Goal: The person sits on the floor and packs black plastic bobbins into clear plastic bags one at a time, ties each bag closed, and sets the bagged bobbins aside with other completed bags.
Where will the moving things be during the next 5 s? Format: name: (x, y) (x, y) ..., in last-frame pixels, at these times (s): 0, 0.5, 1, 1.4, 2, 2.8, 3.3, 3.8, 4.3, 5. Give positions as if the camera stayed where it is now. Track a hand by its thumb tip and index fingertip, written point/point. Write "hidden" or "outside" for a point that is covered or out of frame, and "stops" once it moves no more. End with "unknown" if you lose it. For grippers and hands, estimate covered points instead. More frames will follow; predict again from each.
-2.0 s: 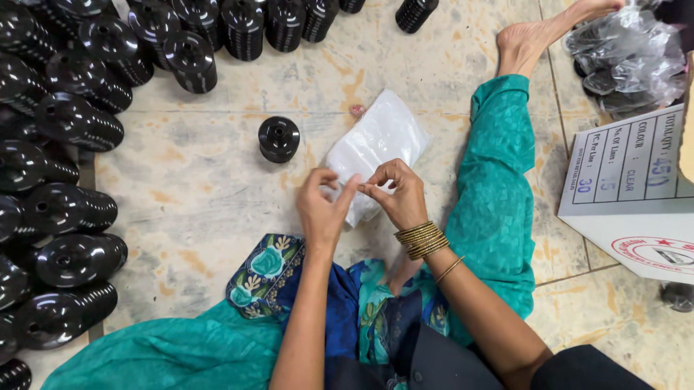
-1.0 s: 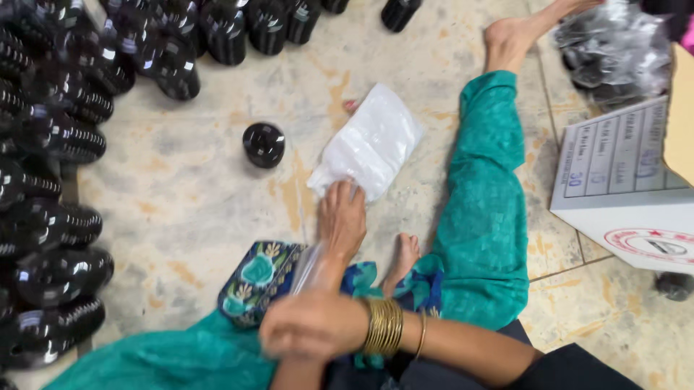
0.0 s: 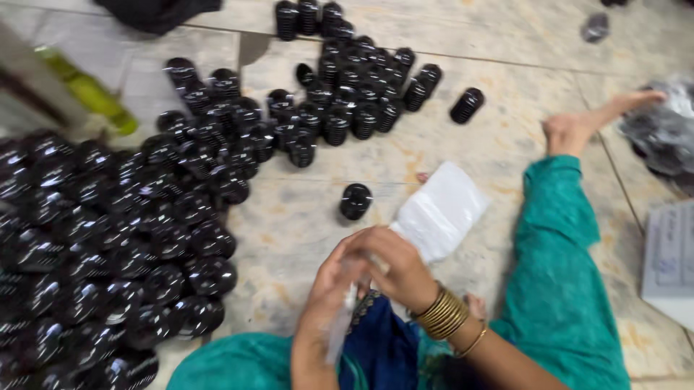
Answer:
clear plastic bag: (347, 309) (310, 274) (337, 296) (357, 319) (360, 323) (365, 285) (362, 264) (379, 285) (381, 278) (377, 272)
left hand: (353, 257)/(366, 235) (289, 246)/(300, 231) (326, 250)/(327, 233) (326, 247)/(325, 247) (339, 244)/(335, 260) (352, 246)/(351, 254) (355, 239)/(351, 255) (356, 243)/(356, 251) (361, 243)/(362, 253) (368, 244)/(367, 246)
right hand: (358, 260)/(352, 245) (328, 311)/(315, 290) (342, 249)/(327, 241) (348, 253)/(339, 231) (354, 254)/(350, 248) (367, 248)/(363, 243) (371, 245)/(364, 245) (369, 247)/(368, 237) (376, 241)/(374, 244) (379, 234)/(378, 243)

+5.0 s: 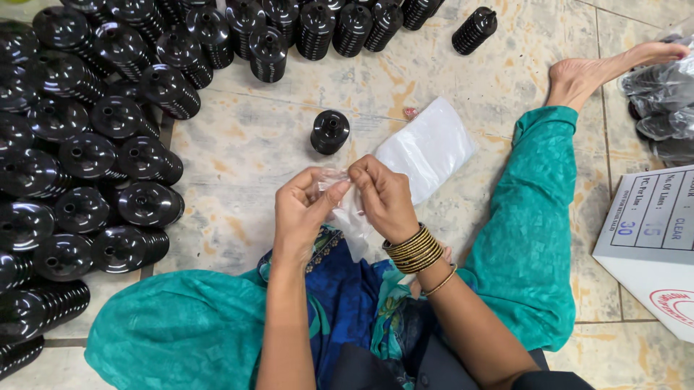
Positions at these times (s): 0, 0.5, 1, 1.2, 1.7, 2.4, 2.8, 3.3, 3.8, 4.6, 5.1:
black plastic bobbin: (330, 131) (330, 131) (330, 131) (330, 131) (330, 131) (330, 131) (330, 131) (330, 131) (325, 155) (342, 168) (348, 184)
clear plastic bag: (347, 214) (348, 210) (345, 212) (346, 206) (340, 221) (354, 256) (358, 192) (327, 158) (322, 172) (344, 174) (343, 194)
left hand: (340, 182)/(339, 185) (332, 180)/(332, 189) (311, 172)/(326, 181) (317, 174)/(328, 170) (323, 180)/(321, 186) (326, 187)/(328, 203) (325, 181)/(331, 181) (310, 137)/(307, 143) (302, 143)/(301, 162) (317, 152)/(317, 160) (327, 159)/(324, 162)
right hand: (354, 172)/(352, 182) (346, 178)/(344, 184) (379, 158)/(356, 150) (357, 177)/(349, 158) (345, 188)/(343, 182) (356, 195)/(352, 195) (382, 167)/(377, 156) (350, 134)/(334, 121) (346, 148)/(326, 136) (358, 151)/(356, 141) (370, 164)/(356, 156)

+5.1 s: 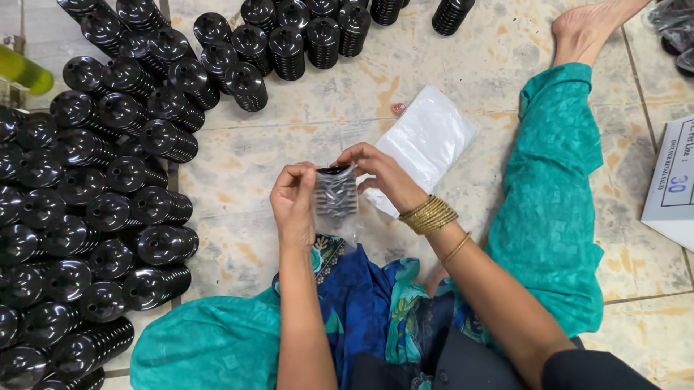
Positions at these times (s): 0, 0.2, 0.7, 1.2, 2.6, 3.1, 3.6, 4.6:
black plastic bobbin: (335, 193) (360, 207) (382, 244) (400, 231) (453, 237) (442, 186) (408, 270) (455, 280)
clear plastic bag: (336, 203) (359, 210) (371, 242) (374, 227) (421, 227) (412, 186) (387, 259) (416, 268)
left hand: (312, 172)/(311, 175) (341, 183)/(337, 186) (345, 189)/(347, 189) (357, 203)/(357, 203) (397, 223)/(416, 202) (383, 211)/(383, 206) (378, 219)/(381, 222) (400, 243)/(399, 246)
right hand: (358, 168)/(344, 163) (349, 191)/(345, 176) (368, 210)/(354, 215) (388, 199)/(376, 199) (443, 223)/(444, 215) (434, 214)/(432, 211) (438, 291)/(420, 256) (421, 245)/(417, 234)

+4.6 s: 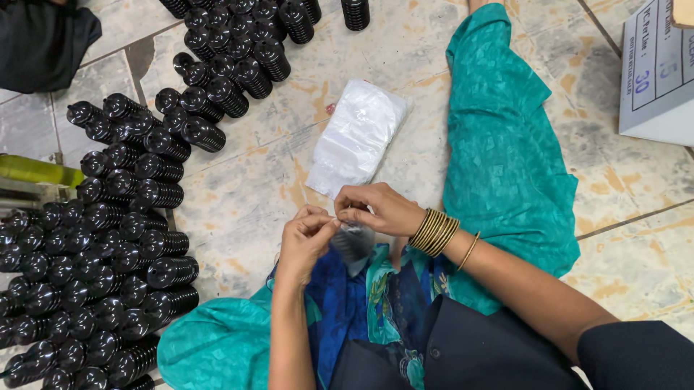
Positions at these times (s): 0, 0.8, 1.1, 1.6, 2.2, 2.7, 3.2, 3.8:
black plastic bobbin: (352, 238) (343, 231) (346, 229) (341, 226) (344, 225) (343, 225) (358, 237) (356, 243)
clear plastic bag: (352, 241) (343, 233) (348, 235) (342, 227) (345, 229) (343, 225) (358, 239) (356, 245)
left hand: (336, 222)/(339, 225) (325, 214)/(324, 216) (328, 215)/(325, 214) (328, 213)/(332, 212) (332, 211)/(328, 214) (330, 218)/(333, 222) (342, 222)/(345, 221) (338, 224)/(335, 224)
right hand: (342, 218)/(339, 209) (340, 219)/(337, 202) (340, 223)/(338, 210) (344, 219)/(347, 207) (346, 224)/(350, 214) (363, 236)/(361, 227) (349, 213)/(351, 210) (352, 226)/(345, 210)

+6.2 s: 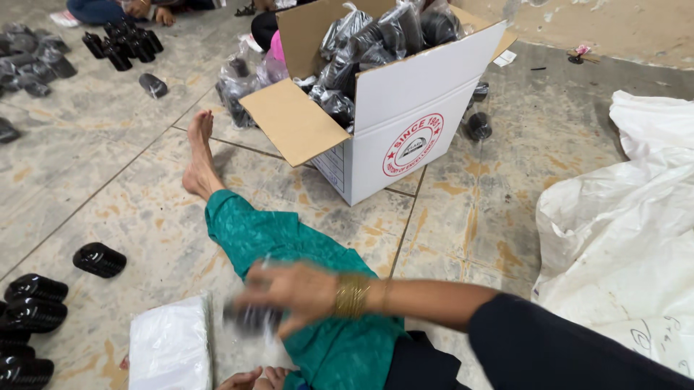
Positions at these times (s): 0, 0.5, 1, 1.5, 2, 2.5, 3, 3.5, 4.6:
black plastic bobbin: (252, 314) (428, 24) hidden hidden hidden hidden hidden hidden hidden
clear plastic bag: (255, 316) (429, 24) hidden hidden hidden hidden hidden hidden hidden
stack of clear plastic bags: (170, 347) (170, 347) (170, 347) (170, 347) (170, 347) (167, 349) (181, 326) stops
right hand: (281, 326)/(238, 296) (427, 53)/(446, 2) (296, 160)/(284, 148) outside outside outside outside outside outside

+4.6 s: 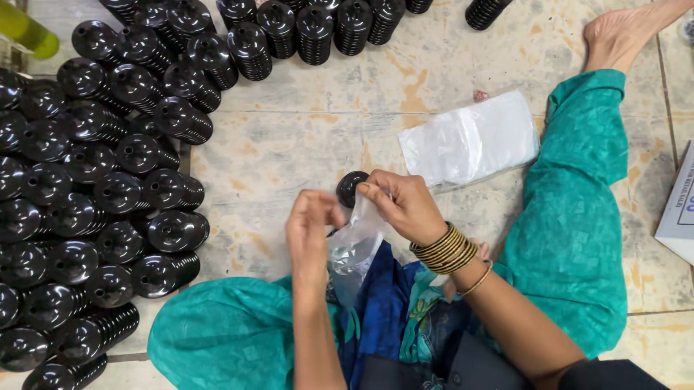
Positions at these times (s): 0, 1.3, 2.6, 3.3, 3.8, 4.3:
clear plastic bag: (356, 247) (366, 238) (366, 240) (361, 228) (368, 237) (367, 241)
left hand: (324, 202)/(334, 199) (341, 193)/(340, 210) (341, 194)/(340, 220) (343, 203)/(343, 203) (353, 201)/(353, 203) (352, 198)/(346, 216)
right hand: (362, 188)/(371, 198) (367, 199)/(362, 200) (366, 212)/(363, 211) (372, 204)/(361, 190) (366, 211)/(360, 199) (374, 202)/(369, 202)

